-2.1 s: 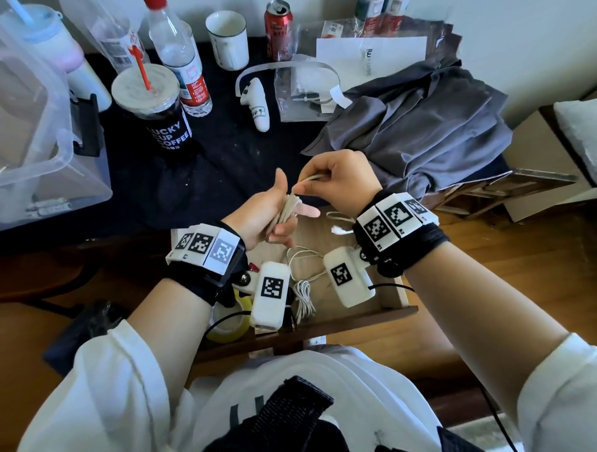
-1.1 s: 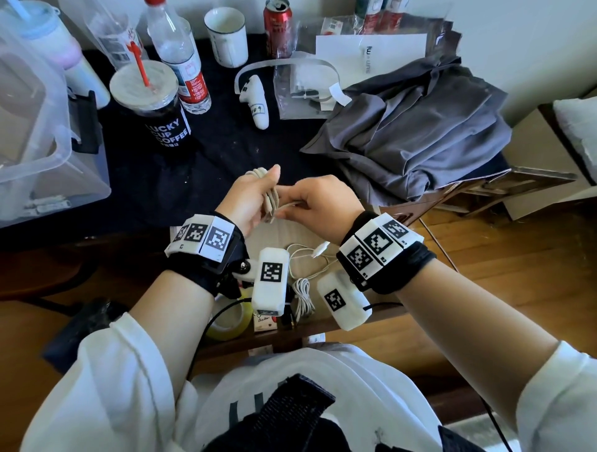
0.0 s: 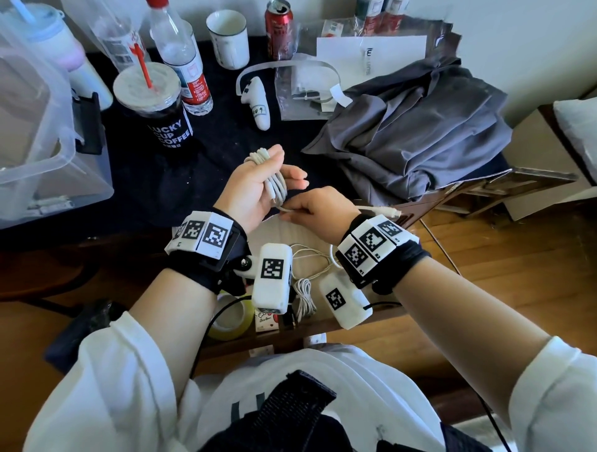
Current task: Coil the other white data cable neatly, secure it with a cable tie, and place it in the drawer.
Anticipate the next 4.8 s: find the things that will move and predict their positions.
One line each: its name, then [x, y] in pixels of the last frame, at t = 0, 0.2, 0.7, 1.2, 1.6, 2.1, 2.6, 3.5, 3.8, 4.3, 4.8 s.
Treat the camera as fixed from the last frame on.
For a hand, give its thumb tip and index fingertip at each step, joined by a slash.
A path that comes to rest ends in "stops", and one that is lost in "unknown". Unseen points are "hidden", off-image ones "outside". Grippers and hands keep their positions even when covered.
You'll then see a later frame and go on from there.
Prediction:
white data cable: [273, 183] [272, 190] [279, 214] [283, 189] [266, 193] [278, 200] [296, 189] [292, 187] [292, 193] [284, 196] [295, 203]
left hand: [280, 154]/[285, 147] [279, 162]/[277, 161] [291, 175]/[318, 232] [266, 137]/[301, 140] [279, 165]/[285, 174] [284, 164]/[295, 199] [286, 153]/[277, 187] [300, 166]/[323, 169] [303, 173]/[309, 177] [301, 177]/[307, 178] [324, 208]/[323, 203]
right hand: [281, 214]/[282, 222] [281, 216]/[280, 216] [293, 185]/[296, 186] [290, 207]/[291, 210] [279, 210]/[274, 209] [299, 175]/[297, 185] [292, 183]/[286, 204] [296, 176]/[297, 199] [287, 189]/[296, 228] [293, 172]/[291, 164] [306, 177]/[293, 175]

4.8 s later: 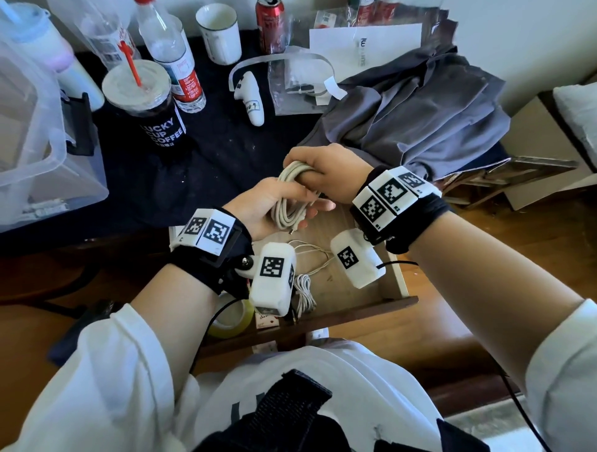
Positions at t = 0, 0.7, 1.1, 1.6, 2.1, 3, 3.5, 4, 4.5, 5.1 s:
white data cable: [289, 199] [257, 241] [254, 258] [261, 241] [236, 192] [255, 178] [296, 191] [283, 182] [291, 180] [290, 205]
white cable tie: hidden hidden hidden [306, 221] [293, 213] [296, 191] [276, 174] [261, 187] [274, 176] [266, 172]
left hand: [318, 203]/[317, 198] [279, 247]/[269, 248] [273, 264]/[265, 265] [281, 245]/[277, 248] [262, 192]/[262, 193] [281, 183]/[290, 178] [321, 203]/[314, 206] [315, 189]/[307, 193] [304, 200]/[308, 192] [315, 200]/[310, 185]
right hand: [299, 172]/[287, 170] [318, 234]/[317, 229] [307, 267]/[302, 258] [318, 245]/[322, 235] [322, 227]/[321, 222] [307, 194]/[309, 208] [316, 180]/[320, 190] [303, 188]/[296, 190] [274, 179]/[265, 162] [280, 171]/[275, 164]

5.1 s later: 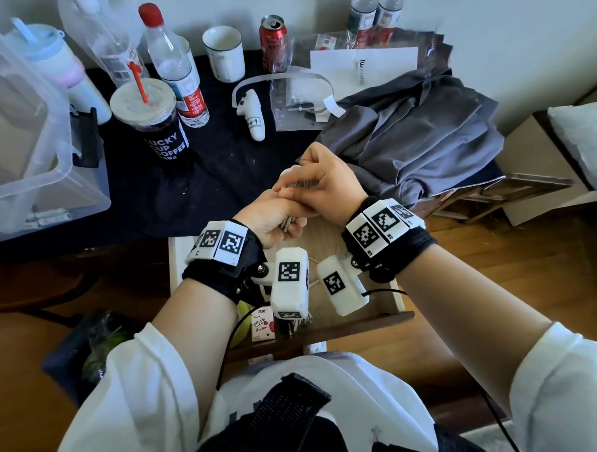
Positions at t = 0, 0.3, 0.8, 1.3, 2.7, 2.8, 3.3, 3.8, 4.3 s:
white data cable: [286, 220] [277, 182] [271, 174] [272, 178] [293, 176] [292, 180] [306, 210] [295, 208] [268, 191]
white cable tie: [264, 188] [260, 186] [307, 178] [297, 155] [271, 186] [271, 187] [279, 193] [287, 199] [296, 206]
left hand: [311, 215]/[306, 201] [300, 193]/[298, 192] [287, 193]/[285, 187] [298, 194]/[291, 189] [297, 206]/[308, 203] [298, 207]/[305, 204] [305, 225]/[310, 215] [305, 226]/[303, 222] [290, 211]/[276, 205]
right hand: [277, 187]/[272, 180] [301, 182]/[305, 170] [306, 166]/[293, 179] [297, 164]/[291, 179] [279, 186]/[302, 204] [279, 191]/[298, 199] [272, 197]/[277, 192] [267, 192]/[275, 193] [309, 205]/[315, 208]

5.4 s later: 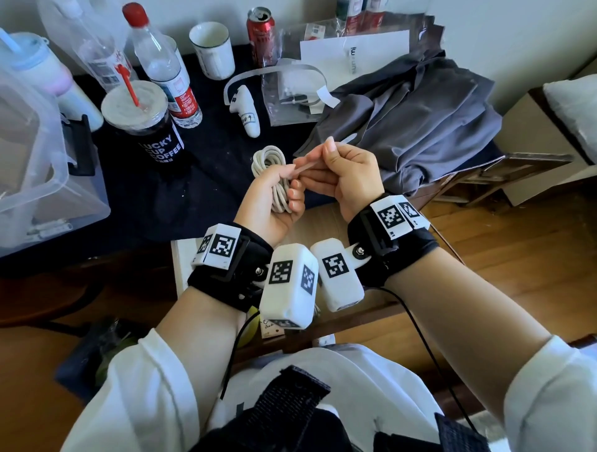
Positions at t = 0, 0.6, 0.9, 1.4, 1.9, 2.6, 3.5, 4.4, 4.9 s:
white data cable: [273, 173] [283, 161] [276, 163] [296, 178] [278, 167] [271, 174] [293, 184] [290, 196] [310, 207]
white cable tie: [308, 167] [320, 158] [317, 158] [322, 169] [310, 156] [326, 131] [310, 197] [314, 207] [302, 195]
left hand: [293, 170]/[302, 167] [310, 168]/[313, 164] [293, 167]/[303, 162] [319, 195]/[325, 179] [281, 166]/[298, 157] [276, 172]/[290, 168] [288, 193]/[302, 177] [306, 214]/[308, 188] [305, 213]/[306, 195]
right hand: [324, 141]/[309, 162] [328, 134]/[319, 154] [338, 129]/[321, 150] [329, 141]/[322, 164] [344, 116]/[332, 139] [314, 145]/[300, 112] [307, 187]/[315, 186] [296, 190]/[290, 184] [294, 199]/[301, 191]

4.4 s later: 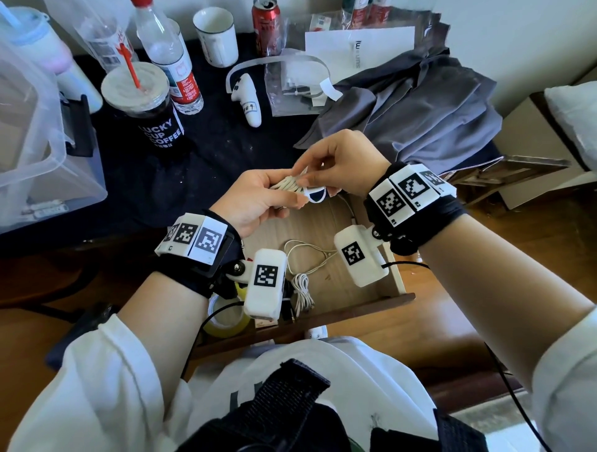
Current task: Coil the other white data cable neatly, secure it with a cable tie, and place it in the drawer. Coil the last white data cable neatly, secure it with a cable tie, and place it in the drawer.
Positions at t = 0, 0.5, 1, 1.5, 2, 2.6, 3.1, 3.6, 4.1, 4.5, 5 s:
white data cable: [291, 185] [310, 196] [323, 207] [303, 204] [327, 257] [317, 291] stops
white cable tie: [314, 197] [302, 184] [321, 185] [294, 205] [345, 271] hidden hidden hidden hidden hidden hidden
yellowish-white data cable: [311, 255] [311, 255] [311, 255] [311, 255] [311, 255] [311, 255] [311, 255] [315, 225] [302, 186] [290, 208] [265, 219]
left hand: [305, 203]/[309, 177] [305, 202]/[306, 184] [315, 219]/[326, 200] [290, 199]/[302, 202] [294, 257]/[302, 259] [294, 259]/[306, 269] [290, 256]/[295, 252] [296, 230]/[290, 214] [272, 194]/[278, 172] [254, 206]/[261, 193] [229, 207]/[236, 199]
right hand: [297, 179]/[291, 172] [294, 188]/[302, 179] [316, 151]/[325, 153] [324, 226]/[313, 185] [319, 257]/[320, 260] [319, 295]/[322, 293] [332, 259]/[330, 250] [340, 232]/[352, 231] [356, 176]/[352, 177] [329, 208]/[325, 211] [303, 210]/[301, 211]

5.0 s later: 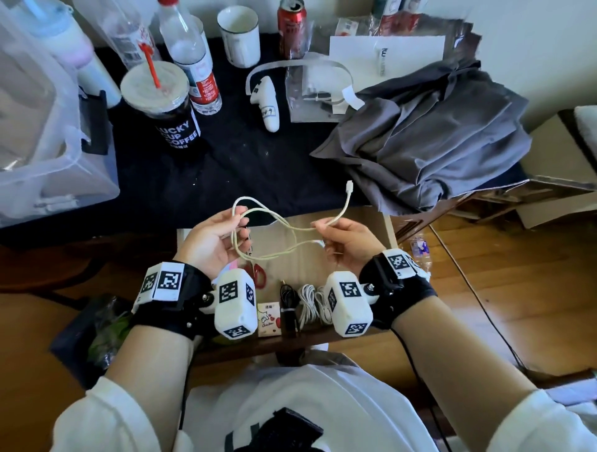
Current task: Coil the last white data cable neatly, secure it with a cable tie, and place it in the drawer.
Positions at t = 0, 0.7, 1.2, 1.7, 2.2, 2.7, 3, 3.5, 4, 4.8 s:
yellowish-white data cable: [276, 232] [291, 207] [292, 214] [307, 204] [321, 199] [328, 204] [325, 187] [330, 196] [316, 207] [309, 187]
left hand: [240, 216]/[247, 209] [294, 203]/[303, 182] [307, 221]/[286, 210] [257, 177]/[263, 196] [256, 175]/[265, 186] [296, 192]/[301, 182] [318, 194]/[296, 177] [322, 198]/[314, 183] [311, 204]/[322, 205] [263, 172]/[275, 181]
right hand: [316, 224]/[315, 225] [308, 201]/[299, 203] [298, 205]/[299, 208] [347, 199]/[345, 198] [364, 197]/[361, 195] [351, 173]/[348, 165] [334, 160]/[339, 155] [323, 166]/[332, 163] [309, 187]/[309, 172] [360, 144]/[390, 168]

